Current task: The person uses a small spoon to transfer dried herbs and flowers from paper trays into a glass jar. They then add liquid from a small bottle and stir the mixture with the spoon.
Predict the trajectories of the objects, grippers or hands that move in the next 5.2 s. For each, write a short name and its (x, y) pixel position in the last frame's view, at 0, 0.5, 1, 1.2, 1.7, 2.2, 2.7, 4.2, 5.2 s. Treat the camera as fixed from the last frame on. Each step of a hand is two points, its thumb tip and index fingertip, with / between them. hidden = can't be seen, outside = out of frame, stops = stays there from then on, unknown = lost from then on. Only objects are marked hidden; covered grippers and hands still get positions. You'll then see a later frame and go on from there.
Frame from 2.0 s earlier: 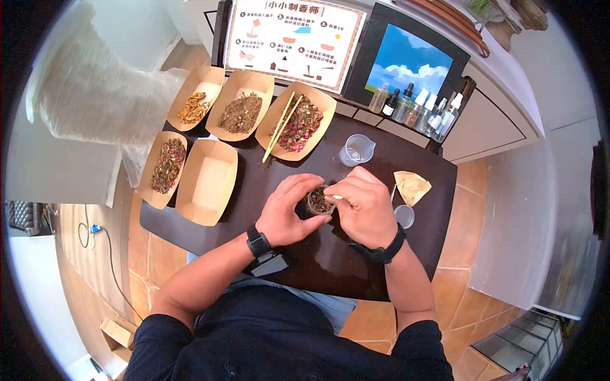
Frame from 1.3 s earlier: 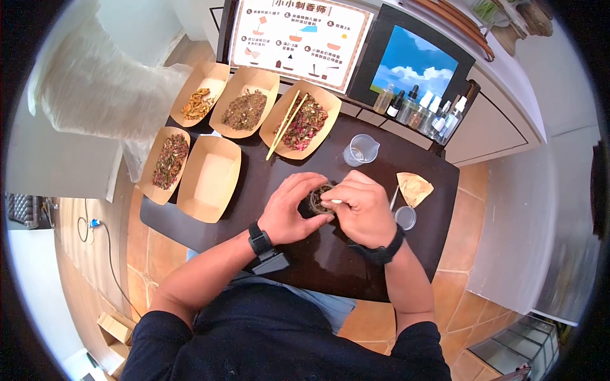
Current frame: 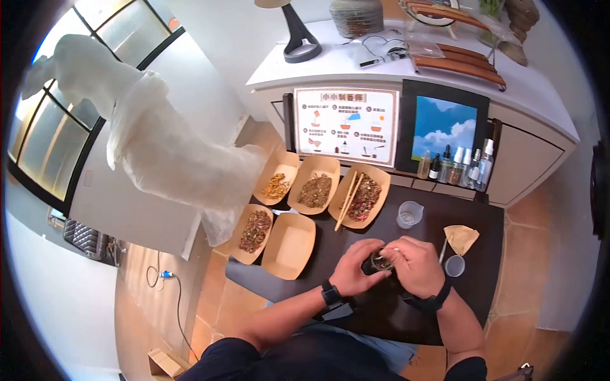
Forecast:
right hand: (387, 253)/(386, 251) (387, 255)/(387, 253) (390, 259)/(386, 255) (390, 263)/(386, 259) (393, 268)/(391, 265) (392, 258)/(391, 257) (391, 253)/(387, 250) (385, 260)/(382, 253) (392, 258)/(386, 234)

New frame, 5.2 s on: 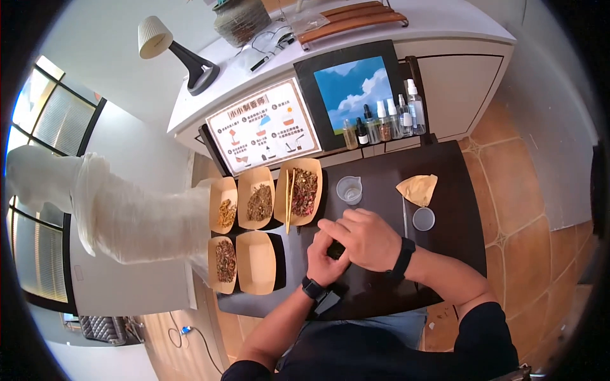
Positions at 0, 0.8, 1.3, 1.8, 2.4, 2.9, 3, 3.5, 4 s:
left hand: (352, 247)/(344, 235) (352, 252)/(340, 232) (353, 253)/(342, 229) (354, 253)/(342, 230) (354, 252)/(337, 224) (353, 251)/(337, 227) (352, 251)/(337, 227) (349, 253)/(334, 228) (353, 251)/(330, 230)
right hand: (341, 242)/(322, 223) (333, 241)/(316, 222) (333, 237)/(326, 229) (336, 236)/(330, 233) (346, 236)/(335, 233) (338, 236)/(332, 232) (334, 230)/(327, 227) (338, 254)/(327, 246) (334, 243)/(333, 239)

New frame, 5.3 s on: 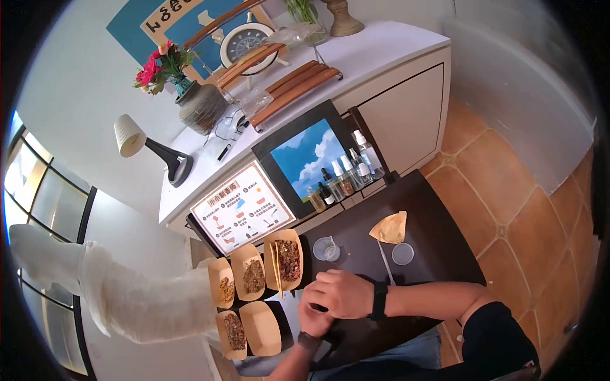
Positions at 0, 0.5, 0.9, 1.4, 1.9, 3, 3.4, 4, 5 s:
right hand: (319, 307)/(315, 301) (326, 301)/(310, 296) (323, 299)/(310, 296) (324, 299)/(314, 296) (327, 303)/(312, 298) (323, 300)/(314, 293) (323, 302)/(315, 294) (322, 303)/(313, 295) (326, 297)/(324, 295)

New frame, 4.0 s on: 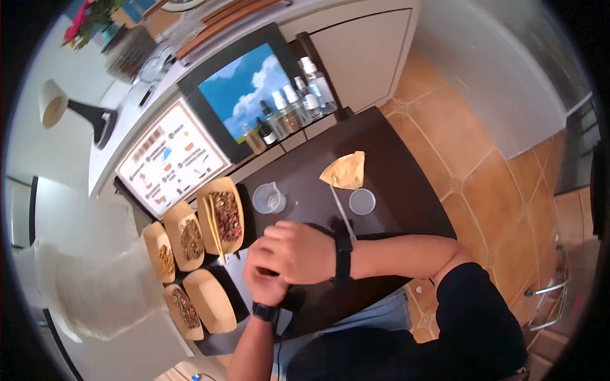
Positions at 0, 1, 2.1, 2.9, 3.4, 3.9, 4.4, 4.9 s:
small white plastic spoon: hidden (274, 267) (259, 269) (250, 264) (257, 263) stops
left hand: (294, 264)/(273, 248) (295, 263)/(269, 247) (290, 262)/(266, 245) (285, 258)/(260, 242) stops
right hand: (272, 270)/(260, 261) (275, 262)/(273, 259) (266, 267)/(253, 261) (252, 262)/(247, 256) (260, 262)/(260, 258) (262, 260)/(263, 256) (260, 258)/(261, 253) (259, 264)/(259, 260)

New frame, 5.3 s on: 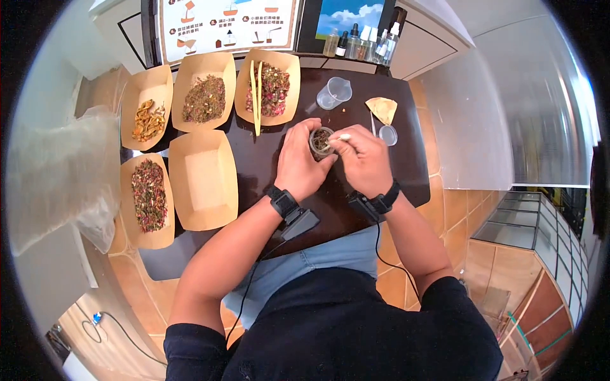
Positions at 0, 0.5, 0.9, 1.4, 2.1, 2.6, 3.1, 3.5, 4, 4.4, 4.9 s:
small white plastic spoon: (336, 139) (336, 132) (332, 135) (341, 133) (333, 138) (336, 138) (324, 141) (326, 137) (324, 137) (330, 137) (330, 143)
right hand: (336, 142)/(336, 140) (334, 136)/(332, 134) (331, 138)/(329, 136) (341, 130)/(343, 129) (334, 135)/(333, 127) (342, 133)/(342, 128) (337, 133)/(328, 117) (336, 130)/(332, 118) (335, 130)/(334, 124) (337, 134)/(337, 129) (336, 138)/(335, 134)

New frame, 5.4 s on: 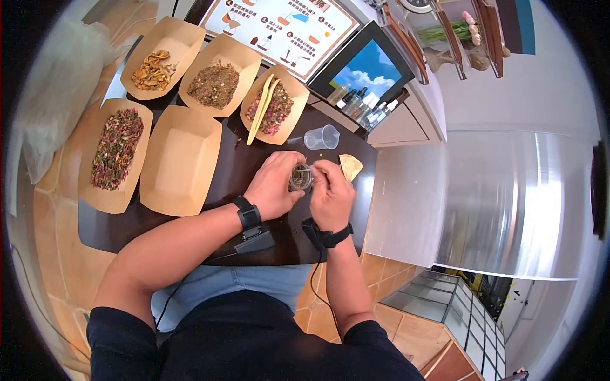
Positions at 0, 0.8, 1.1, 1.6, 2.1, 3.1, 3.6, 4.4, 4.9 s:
small white plastic spoon: (308, 170) (324, 180) (330, 190) (316, 189) stops
small bottle of yellowish liquid: (337, 95) (337, 95) (337, 95) (337, 95) (337, 95) (337, 95) (337, 95) (349, 87) (344, 168)
left hand: (299, 192)/(302, 160) (299, 191)/(303, 160) (299, 192)/(303, 160) (301, 192)/(304, 160) (300, 190)/(303, 156) (299, 189)/(304, 153) (301, 191)/(306, 151) (302, 192)/(309, 150) (300, 201)/(318, 152)
right hand: (316, 171)/(317, 166) (338, 185)/(338, 178) (346, 197)/(347, 191) (319, 197)/(326, 189) (348, 197)/(354, 192) (343, 211)/(347, 226) (351, 114)/(362, 108) (347, 88)/(353, 97) (342, 174)/(348, 175)

